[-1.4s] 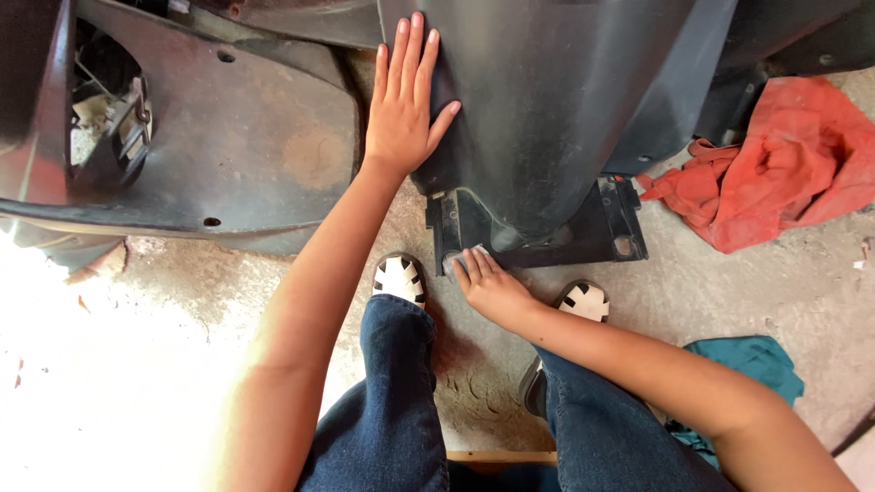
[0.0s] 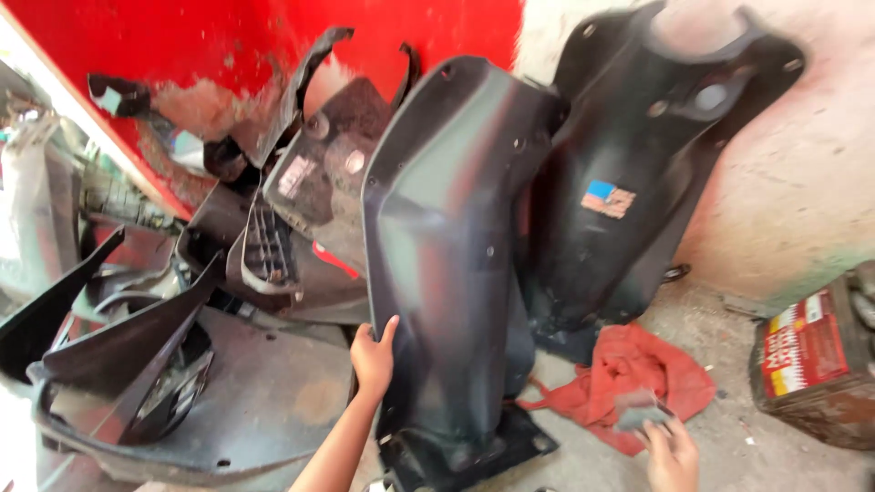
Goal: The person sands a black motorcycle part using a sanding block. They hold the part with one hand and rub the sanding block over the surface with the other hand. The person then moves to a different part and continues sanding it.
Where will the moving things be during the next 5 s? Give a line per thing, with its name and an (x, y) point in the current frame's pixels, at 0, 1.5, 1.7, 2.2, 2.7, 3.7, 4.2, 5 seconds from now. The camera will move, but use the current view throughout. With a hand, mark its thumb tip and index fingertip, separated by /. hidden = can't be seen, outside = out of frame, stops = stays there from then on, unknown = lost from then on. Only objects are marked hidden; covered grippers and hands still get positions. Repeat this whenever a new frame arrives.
long black plastic motorcycle panel: (451, 267) (538, 275) (539, 258) (537, 256) (522, 266) (500, 275) (492, 258) (501, 265)
small grey sandpaper pad: (637, 411) (714, 312) (708, 293) (697, 274) (672, 279) (668, 226) (533, 249) (531, 262)
left hand: (393, 320)/(382, 334) (458, 245)/(434, 228) (453, 237)/(429, 222) (407, 258)/(394, 222) (427, 278)/(414, 237) (434, 319)/(419, 279) (351, 277)/(332, 242) (365, 247)/(352, 224)
right hand: (649, 424)/(647, 411) (731, 318)/(717, 309) (724, 296)/(711, 289) (707, 274)/(698, 269) (684, 280)/(680, 278) (683, 230)/(682, 229) (543, 258)/(553, 251) (537, 264)/(550, 255)

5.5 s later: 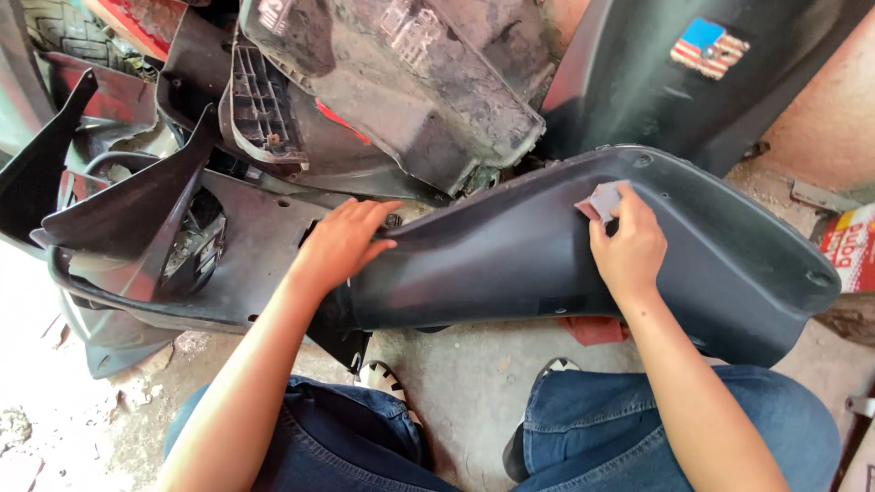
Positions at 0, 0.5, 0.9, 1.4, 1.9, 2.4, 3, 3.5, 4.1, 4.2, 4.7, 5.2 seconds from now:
long black plastic motorcycle panel: (567, 246) (577, 264) (586, 264) (602, 260) (586, 262) (591, 266) stops
small grey sandpaper pad: (603, 201) (597, 219) (550, 243) (560, 232) (541, 240) (557, 233) (512, 252) (516, 245) (558, 235) (504, 262) (558, 224) (624, 210)
left hand: (393, 245)/(391, 208) (439, 259)/(470, 214) (434, 266)/(478, 224) (437, 267)/(482, 235) (443, 263)/(483, 234) (443, 258)/(486, 231) (442, 260)/(491, 235) (446, 263)/(491, 235) (451, 268)/(489, 230) stops
right hand: (596, 217)/(619, 190) (576, 243)/(598, 229) (538, 269)/(540, 245) (534, 259)/(543, 232) (516, 267)/(528, 236) (532, 255)/(542, 227) (505, 275)/(509, 248) (499, 273)/(497, 246) (546, 249)/(548, 230) (496, 283)/(495, 263) (541, 247)/(544, 220) (591, 226)/(599, 205)

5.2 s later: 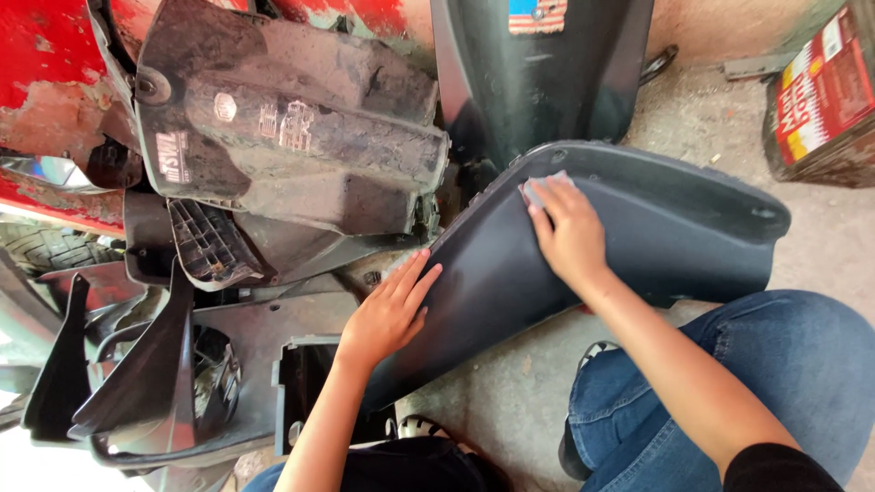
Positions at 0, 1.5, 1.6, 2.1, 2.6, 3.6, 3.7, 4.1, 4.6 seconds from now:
long black plastic motorcycle panel: (544, 249) (526, 254) (525, 257) (523, 253) (524, 247) (525, 248) (528, 250) (526, 255) (517, 248)
small grey sandpaper pad: (545, 189) (530, 237) (565, 214) (548, 230) (565, 214) (518, 213) (548, 186) (544, 192) (526, 244)
right hand: (524, 216)/(522, 194) (522, 255)/(520, 232) (544, 239)/(544, 215) (533, 255)/(532, 228) (547, 237)/(548, 209) (510, 235)/(503, 207) (529, 217)/(525, 194) (524, 212)/(520, 190) (523, 266)/(516, 243)

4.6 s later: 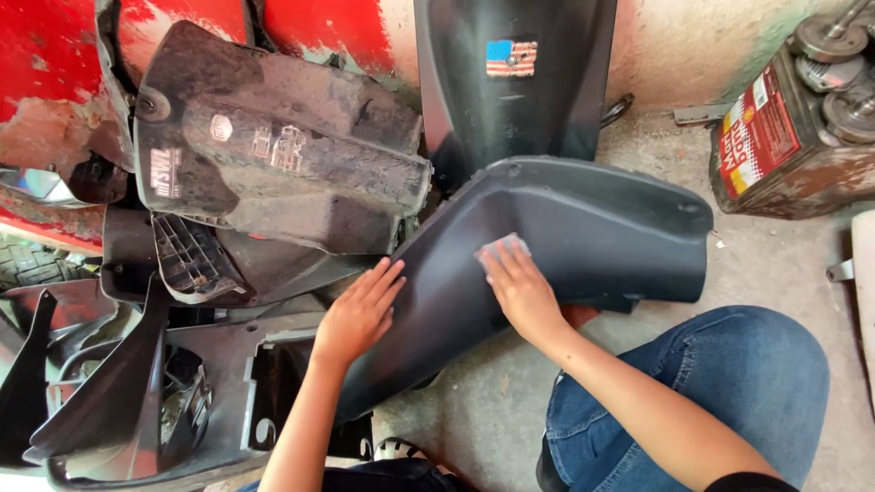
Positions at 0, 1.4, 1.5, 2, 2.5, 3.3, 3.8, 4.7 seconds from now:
small grey sandpaper pad: (500, 251) (556, 221) (528, 245) (506, 259) (499, 243) (491, 234) (519, 200) (504, 198)
left hand: (391, 312)/(401, 276) (418, 329)/(396, 258) (417, 331)/(398, 260) (416, 335)/(399, 261) (415, 337)/(402, 265) (424, 349)/(416, 273) stops
right hand: (498, 272)/(492, 250) (533, 250)/(529, 230) (514, 267)/(508, 246) (498, 282)/(492, 259) (493, 264)/(486, 242) (482, 260)/(476, 237) (496, 224)/(493, 206) (486, 219)/(480, 202)

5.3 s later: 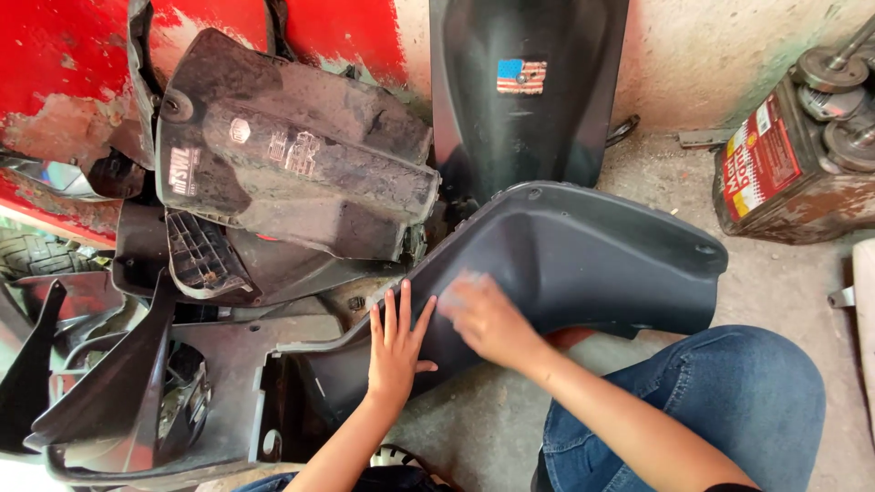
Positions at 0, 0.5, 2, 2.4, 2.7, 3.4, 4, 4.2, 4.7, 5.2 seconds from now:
small grey sandpaper pad: (463, 291) (469, 295) (540, 272) (552, 259) (504, 306) (504, 295) (472, 304) (533, 242) (527, 226) (486, 263)
right hand: (463, 316)/(452, 299) (466, 330)/(451, 315) (524, 301)/(514, 284) (532, 286)/(522, 273) (506, 344)/(488, 331) (504, 314)/(493, 297) (476, 331)/(459, 315) (515, 267)/(505, 251) (514, 249)/(507, 233) (477, 293)/(465, 275)

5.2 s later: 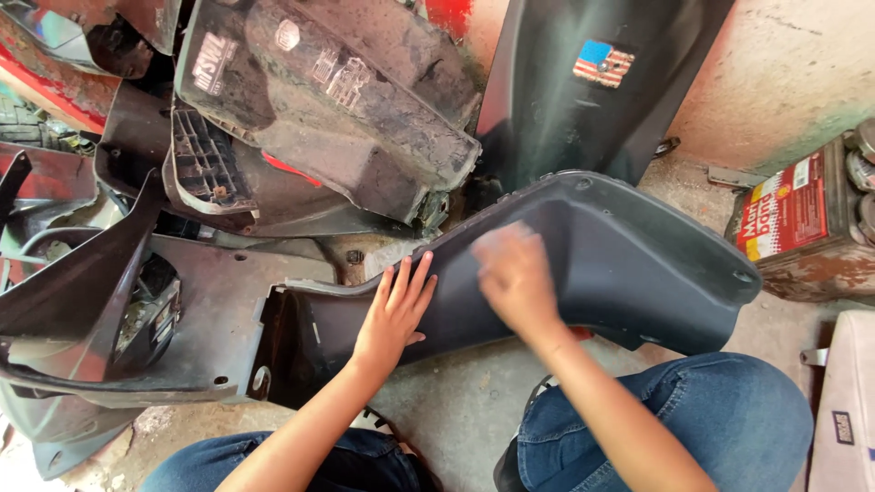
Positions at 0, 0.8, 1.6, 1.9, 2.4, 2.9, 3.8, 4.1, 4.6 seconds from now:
small grey sandpaper pad: (502, 242) (505, 248) (434, 303) (495, 251) (511, 255) (512, 279) (450, 323) (546, 274) (512, 281)
left hand: (418, 335)/(430, 272) (335, 300)/(330, 270) (367, 295)/(290, 266) (361, 287)/(300, 265) (352, 279)/(300, 268) (350, 274)/(300, 268) stops
right hand: (484, 270)/(477, 250) (488, 270)/(483, 247) (427, 324)/(420, 304) (471, 272)/(469, 253) (478, 288)/(473, 266) (493, 304)/(487, 284) (456, 344)/(444, 332) (523, 290)/(525, 273) (487, 304)/(485, 286)

